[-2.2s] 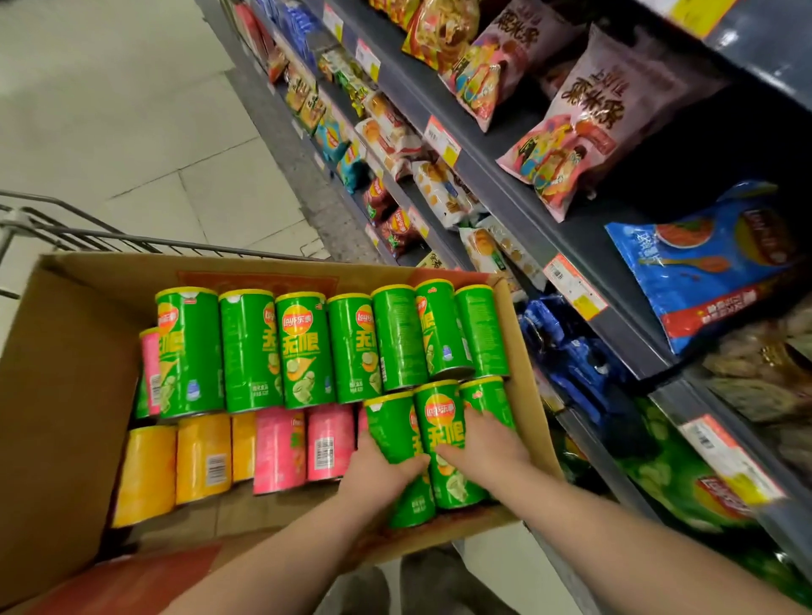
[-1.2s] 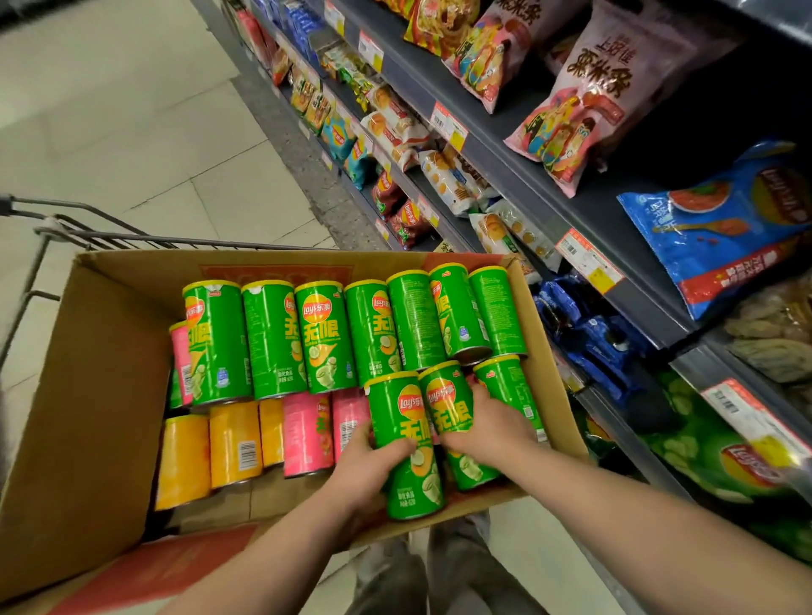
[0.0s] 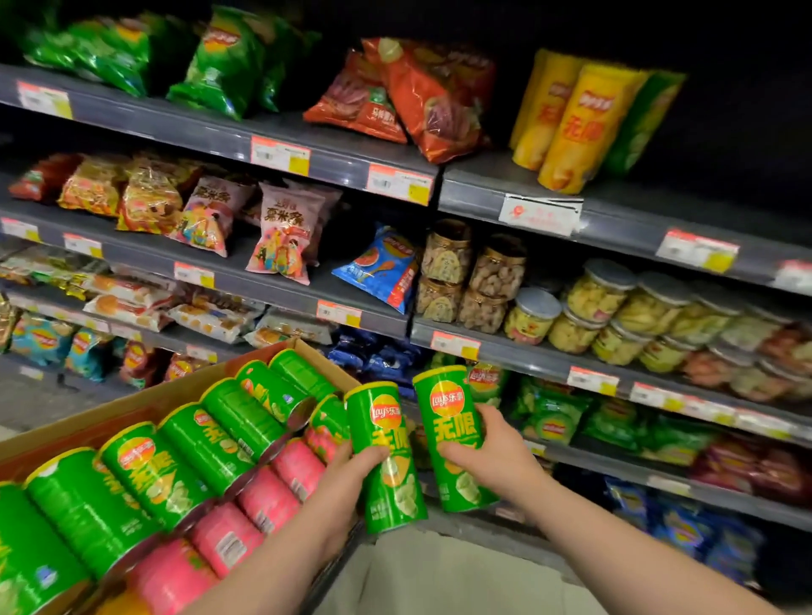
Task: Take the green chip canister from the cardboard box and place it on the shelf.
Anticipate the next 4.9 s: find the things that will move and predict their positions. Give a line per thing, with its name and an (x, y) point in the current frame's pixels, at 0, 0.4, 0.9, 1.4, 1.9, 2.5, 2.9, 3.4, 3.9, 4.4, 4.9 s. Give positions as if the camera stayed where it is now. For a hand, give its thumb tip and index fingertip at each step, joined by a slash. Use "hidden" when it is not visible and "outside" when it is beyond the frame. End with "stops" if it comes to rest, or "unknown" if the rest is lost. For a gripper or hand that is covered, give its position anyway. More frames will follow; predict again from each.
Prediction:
green Lay's chip canister: (384, 457) (517, 440) (690, 400) (719, 322) (682, 198) (647, 163) (654, 161) (664, 155) (685, 158) (644, 143) (636, 135)
green Lay's chip canister: (454, 437) (595, 437) (776, 400) outside (794, 184) (731, 143) (703, 140) (690, 136) stops
left hand: (388, 455)/(388, 443) (522, 434)/(516, 424) (700, 391)/(688, 385) (739, 312)/(725, 308) (703, 183)/(694, 184) (665, 149)/(654, 146) (675, 152)/(658, 147) (694, 145)/(663, 140) (702, 156)/(685, 124) (653, 199)/(625, 212) (652, 197)/(627, 212)
right hand: (440, 444)/(466, 405) (584, 441)/(603, 403) (772, 400)/(784, 359) outside (788, 184)/outside (716, 148)/(740, 134) (690, 147)/(709, 134) (685, 142)/(715, 133) (711, 173)/(678, 152) (635, 165)/(654, 141) (625, 154)/(649, 140)

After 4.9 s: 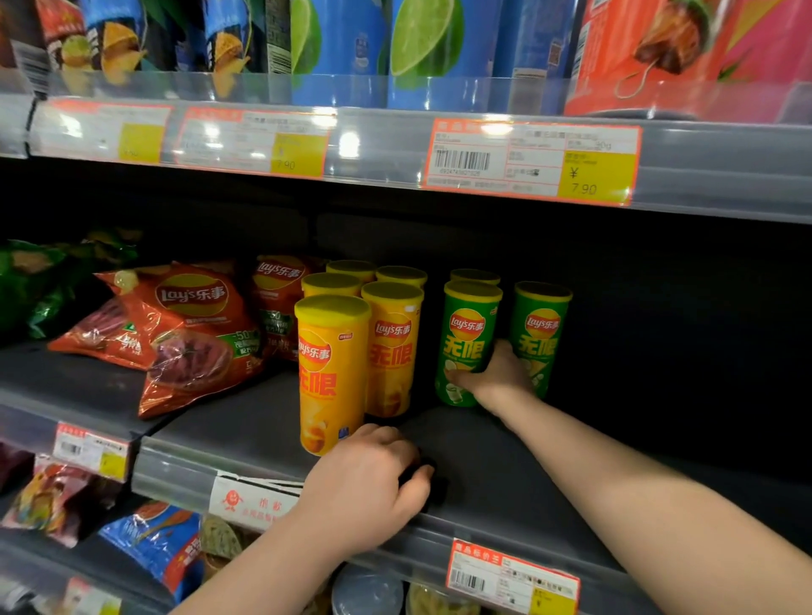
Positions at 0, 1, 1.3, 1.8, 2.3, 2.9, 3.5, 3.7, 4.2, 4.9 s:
left hand: (429, 467)/(415, 480) (427, 466)/(412, 457) (431, 457)/(413, 454) (434, 497)/(425, 458) outside outside unknown
right hand: (446, 372)/(483, 348) (451, 373)/(485, 355) (463, 421)/(478, 400) (478, 500)/(491, 466) outside outside outside outside outside outside

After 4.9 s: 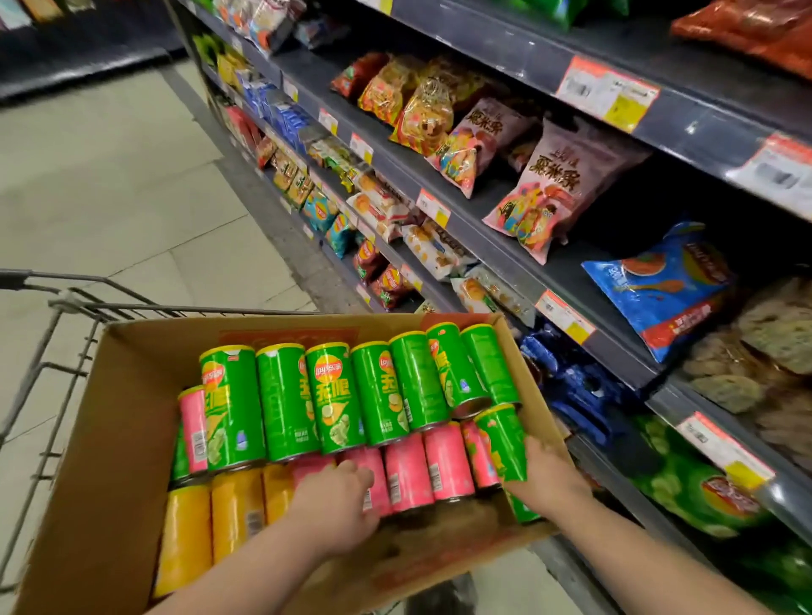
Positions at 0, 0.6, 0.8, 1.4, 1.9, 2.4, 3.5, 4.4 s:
green Lay's chip canister: (510, 459) (493, 468) (443, 463) (316, 475) (334, 484) (352, 474) outside hidden
green Lay's chip canister: (455, 369) (455, 369) (455, 369) (455, 369) (454, 367) (477, 389) outside hidden
left hand: (377, 503)/(368, 476) (433, 495)/(417, 470) (446, 452)/(419, 442) (328, 451)/(297, 443) (346, 464)/(313, 451) (367, 459)/(335, 428) outside unknown
right hand: (500, 481)/(522, 448) (482, 479)/(499, 434) (433, 476)/(446, 428) (415, 396)/(433, 370) (442, 384)/(473, 373) (467, 405)/(491, 391) outside unknown

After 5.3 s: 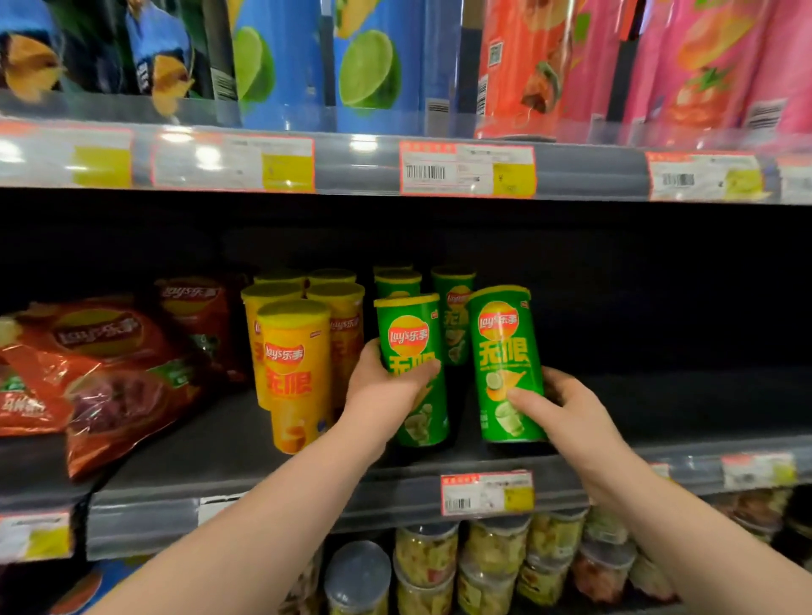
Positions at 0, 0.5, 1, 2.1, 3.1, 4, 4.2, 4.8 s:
green Lay's chip canister: (414, 370) (414, 345) (408, 340) stops
green Lay's chip canister: (507, 364) (494, 350) (489, 341) (458, 321) stops
left hand: (437, 355)/(399, 333) (438, 348)/(405, 324) (429, 339)/(383, 313) (443, 417)/(412, 395) (442, 418)/(411, 401) (481, 476)/(456, 439) (485, 526)/(456, 477) outside
right hand: (502, 392)/(517, 368) (488, 376)/(501, 348) (484, 367)/(488, 340) (454, 348)/(462, 322) (465, 366)/(469, 339) (505, 462)/(496, 430) (502, 519)/(493, 479) outside

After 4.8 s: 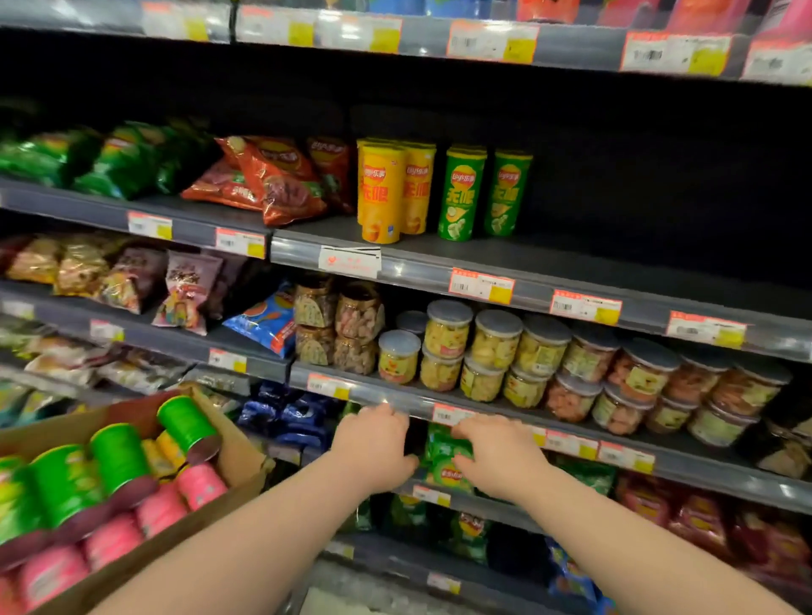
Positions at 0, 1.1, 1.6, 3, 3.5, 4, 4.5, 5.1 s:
green Lay's chip canister: (67, 489) (67, 489) (67, 489) (59, 482) (74, 489) (77, 480) (102, 412) (280, 312)
green Lay's chip canister: (123, 463) (123, 463) (123, 463) (148, 457) (157, 453) (147, 442) (181, 395) (337, 302)
left hand: (419, 452)/(401, 425) outside/(0, 598) outside (107, 469)/(33, 489) (105, 480)/(27, 500) (101, 482)/(67, 472) (134, 418)/(107, 398) (297, 324)/(274, 295)
right hand: (452, 450)/(447, 424) (99, 593)/(122, 567) (79, 551)/(97, 532) (133, 469)/(170, 444) (143, 463)/(179, 437) (132, 453)/(170, 421) (166, 408)/(200, 375) (324, 310)/(353, 281)

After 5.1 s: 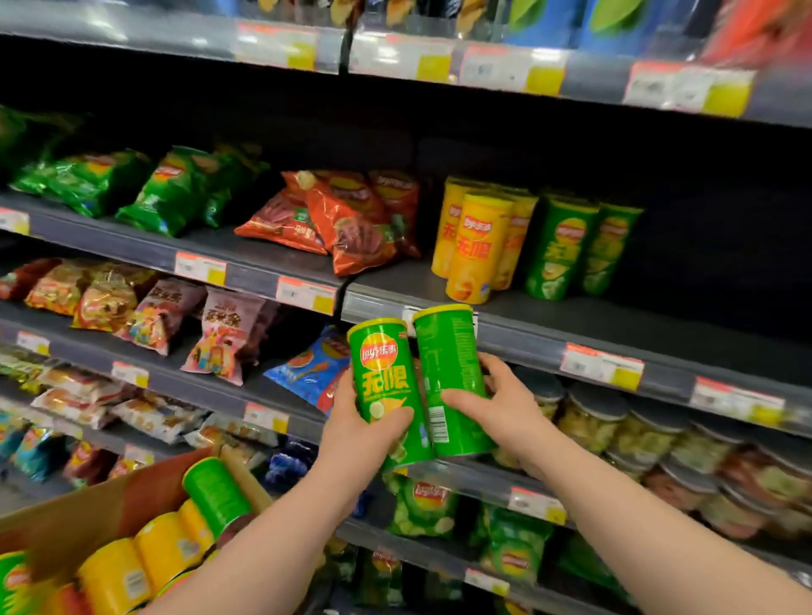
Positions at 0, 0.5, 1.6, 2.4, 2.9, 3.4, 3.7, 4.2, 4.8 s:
green Lay's chip canister: (390, 394) (518, 305) (556, 288) (562, 278) (588, 260) (572, 265) (572, 264) (571, 263) (582, 253)
green Lay's chip canister: (453, 380) (611, 272) (619, 267) (619, 258) (626, 253) stops
left hand: (407, 409)/(381, 371) (528, 324)/(496, 279) (558, 309)/(530, 261) (565, 303)/(537, 249) (584, 304)/(547, 241) (547, 339)/(537, 314) (546, 338)/(539, 314) (545, 347)/(537, 320) (488, 367)/(479, 335)
right hand: (439, 391)/(464, 350) (598, 281)/(628, 258) (595, 295)/(630, 272) (604, 270)/(632, 270) (569, 268)/(591, 248) (546, 298)/(581, 266) (550, 297)/(579, 268) (550, 296)/(577, 268) (518, 317)/(523, 301)

